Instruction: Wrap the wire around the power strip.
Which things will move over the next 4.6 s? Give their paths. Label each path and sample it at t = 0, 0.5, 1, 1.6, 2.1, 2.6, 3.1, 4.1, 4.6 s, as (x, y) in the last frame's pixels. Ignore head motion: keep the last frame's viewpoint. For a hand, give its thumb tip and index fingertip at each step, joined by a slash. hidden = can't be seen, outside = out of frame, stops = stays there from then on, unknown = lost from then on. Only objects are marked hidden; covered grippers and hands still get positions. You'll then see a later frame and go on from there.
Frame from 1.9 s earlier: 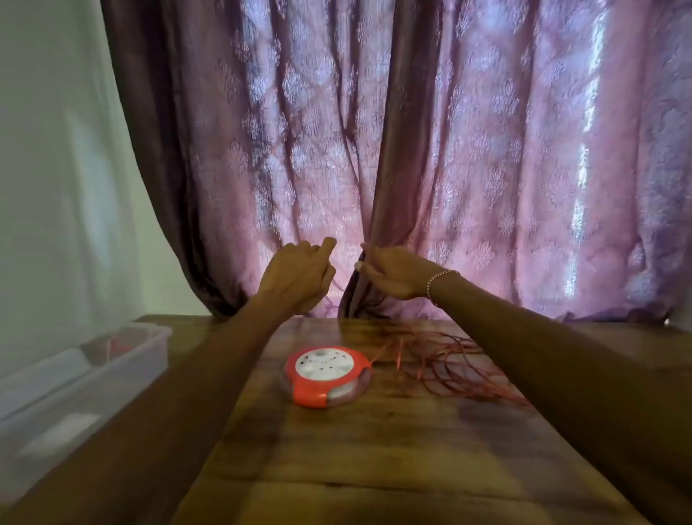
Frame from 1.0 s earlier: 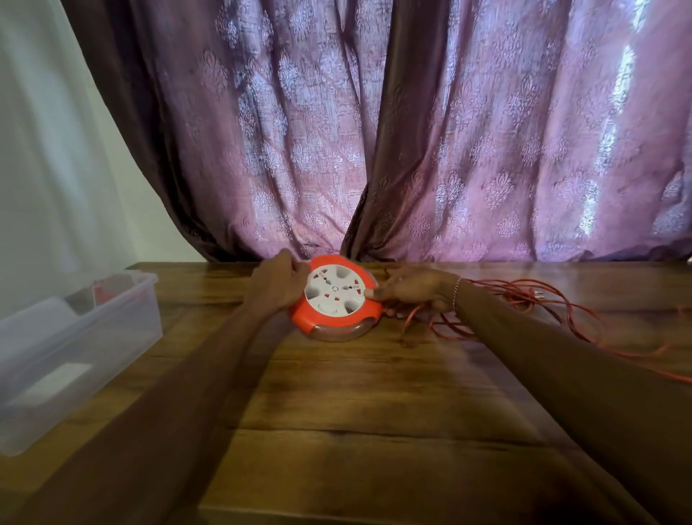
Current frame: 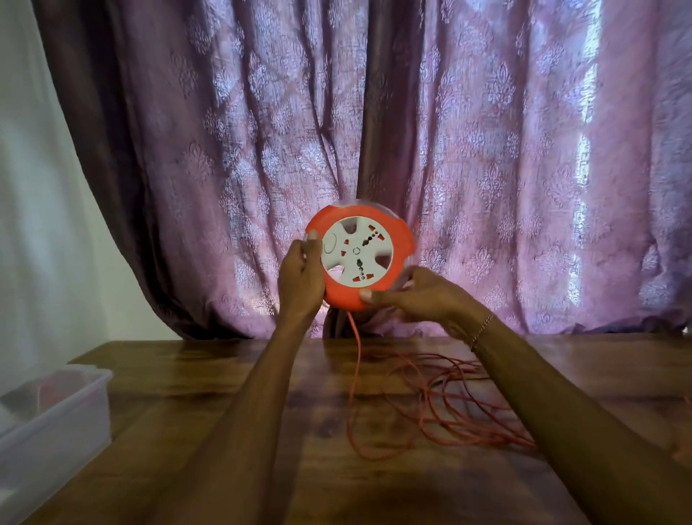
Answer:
left hand: (315, 226)/(323, 256) (321, 223)/(321, 251) (323, 224)/(330, 253) (325, 226)/(332, 254) (329, 224)/(338, 253) (330, 222)/(337, 252) (329, 221)/(334, 250) stops
right hand: (360, 296)/(371, 293) (378, 287)/(339, 268) (343, 259)/(368, 225) (366, 276)/(349, 238) (387, 277)/(351, 260) (363, 246)/(376, 216) (380, 270)/(348, 247) (368, 271)/(354, 232) (387, 264)/(357, 254)

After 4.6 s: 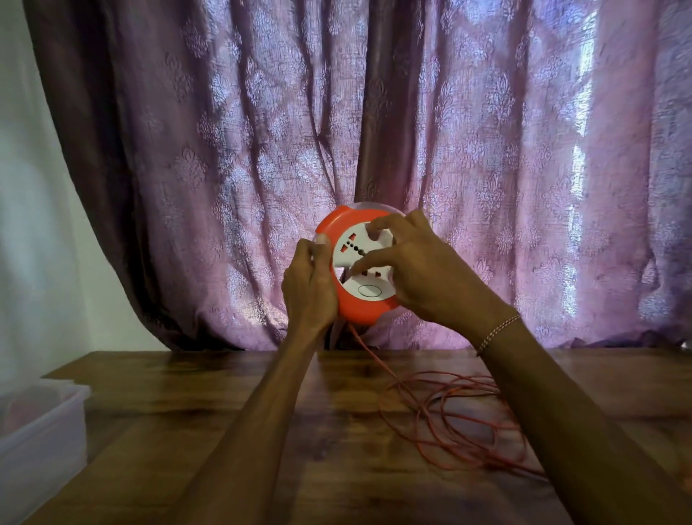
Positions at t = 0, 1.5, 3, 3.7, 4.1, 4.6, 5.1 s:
right hand: (387, 277)/(356, 266) (371, 254)/(374, 231) (370, 283)/(355, 243) (376, 278)/(349, 249) (360, 257)/(384, 237) (376, 284)/(348, 249) (371, 261)/(369, 238)

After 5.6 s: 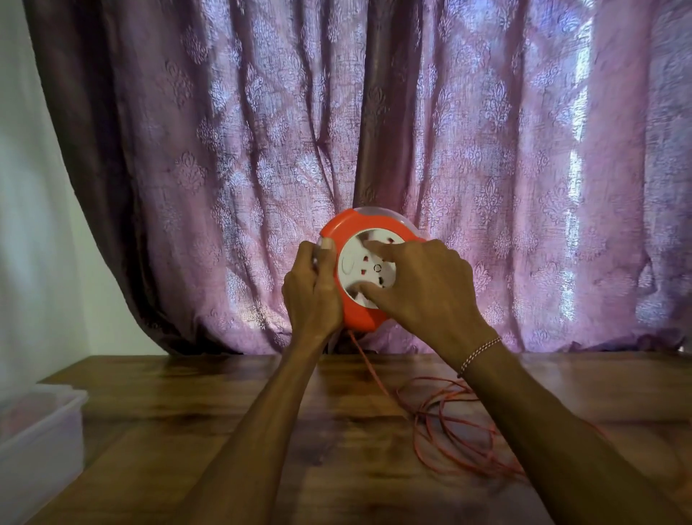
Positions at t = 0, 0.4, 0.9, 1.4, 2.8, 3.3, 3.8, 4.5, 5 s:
right hand: (355, 280)/(364, 231) (379, 272)/(364, 257) (361, 282)/(363, 234) (392, 282)/(355, 266) (358, 262)/(381, 237) (390, 296)/(347, 265) (352, 264)/(377, 224) (364, 280)/(362, 235) (383, 274)/(354, 250)

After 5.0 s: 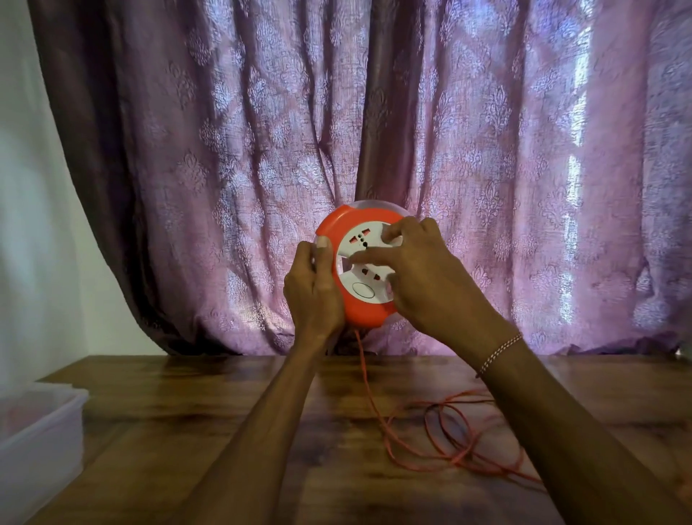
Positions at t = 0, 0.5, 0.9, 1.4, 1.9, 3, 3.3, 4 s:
right hand: (384, 275)/(356, 251) (360, 259)/(383, 227) (385, 296)/(350, 260) (364, 257)/(384, 232) (380, 288)/(350, 251) (365, 284)/(360, 236) (362, 263)/(383, 232) (359, 276)/(370, 229)

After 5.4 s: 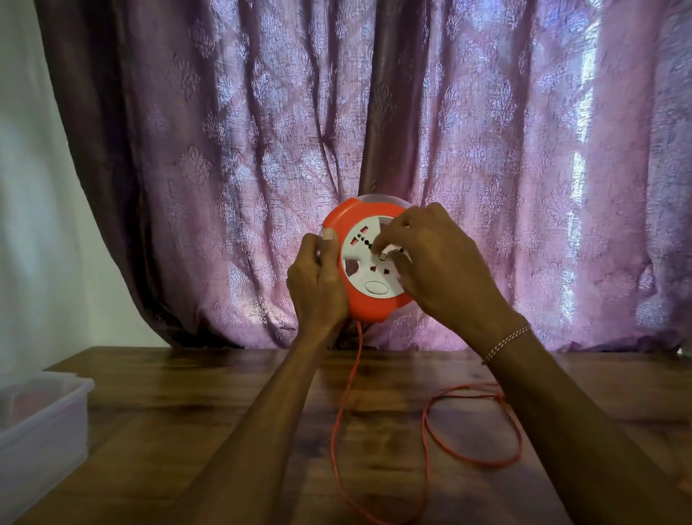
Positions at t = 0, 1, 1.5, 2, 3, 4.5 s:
right hand: (390, 260)/(377, 250) (385, 272)/(367, 262) (377, 283)/(351, 255) (369, 253)/(384, 226) (390, 275)/(362, 257) (354, 269)/(374, 218)

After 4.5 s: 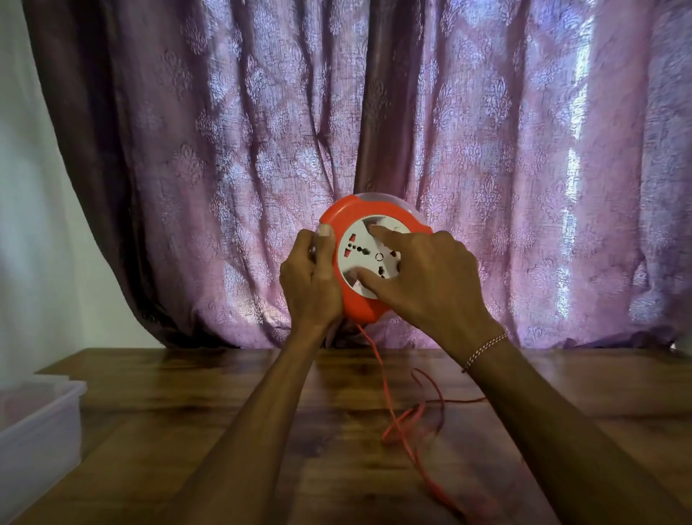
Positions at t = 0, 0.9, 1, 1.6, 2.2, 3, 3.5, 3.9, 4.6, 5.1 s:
orange and white extension reel with cord: (373, 257) (369, 255) (370, 255) (369, 254) (378, 260) (376, 259) (375, 255) (359, 244) (343, 235) (348, 234)
left hand: (323, 224)/(325, 259) (321, 223)/(326, 259) (321, 224)/(326, 259) (322, 222)/(327, 257) (328, 227)/(332, 262) (327, 227)/(333, 262) (323, 225)/(331, 261) (300, 224)/(318, 249) (281, 220)/(306, 244) (285, 216)/(311, 242)
right hand: (350, 267)/(370, 216) (373, 272)/(349, 239) (365, 276)/(358, 225) (387, 282)/(353, 267) (355, 274)/(378, 225) (387, 280)/(353, 240) (357, 254)/(373, 215) (348, 339)/(389, 328) (392, 300)/(393, 319) (411, 333)/(393, 339)

